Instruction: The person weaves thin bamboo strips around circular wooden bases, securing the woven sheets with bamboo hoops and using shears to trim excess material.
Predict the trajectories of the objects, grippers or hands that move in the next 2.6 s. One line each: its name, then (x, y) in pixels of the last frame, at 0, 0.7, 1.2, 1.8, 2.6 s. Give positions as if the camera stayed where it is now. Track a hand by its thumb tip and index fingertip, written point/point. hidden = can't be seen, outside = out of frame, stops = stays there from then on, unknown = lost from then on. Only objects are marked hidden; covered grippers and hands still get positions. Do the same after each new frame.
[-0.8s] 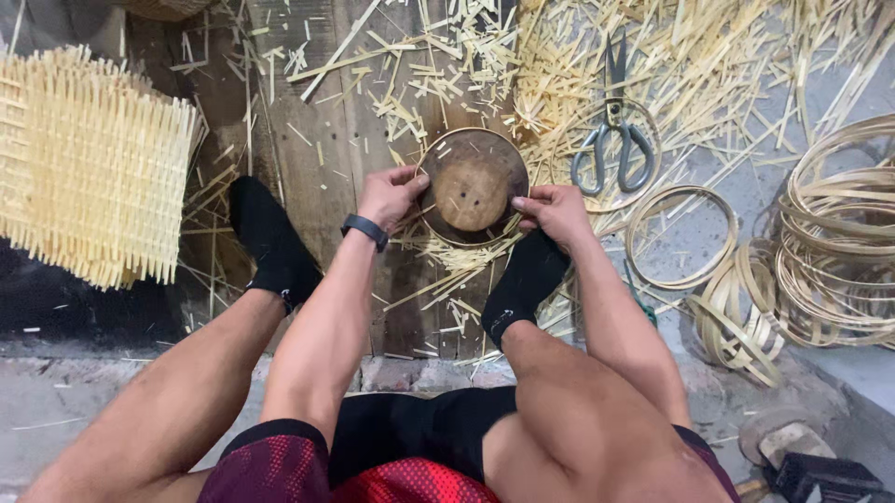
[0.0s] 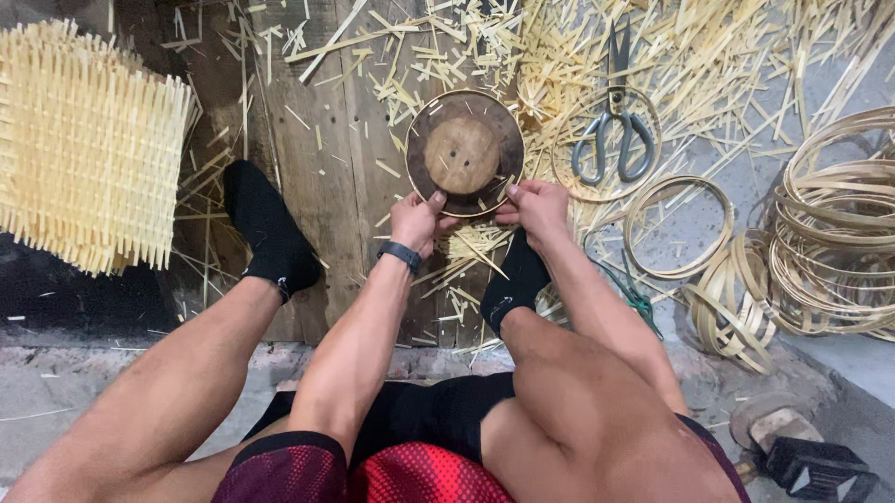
round dark wooden mold: (464, 154) (501, 177) (531, 188) (537, 210) (517, 213)
round woven bamboo tray: (464, 154) (497, 140) (432, 139) (415, 115) (430, 105)
left hand: (441, 193)/(444, 189) (475, 159)/(472, 128) (365, 126)/(379, 159) (374, 182)/(383, 154) (398, 167)/(421, 153)
right hand: (509, 186)/(506, 195) (486, 178)/(488, 166) (579, 196)/(541, 176) (587, 214)/(552, 192) (556, 222)/(526, 201)

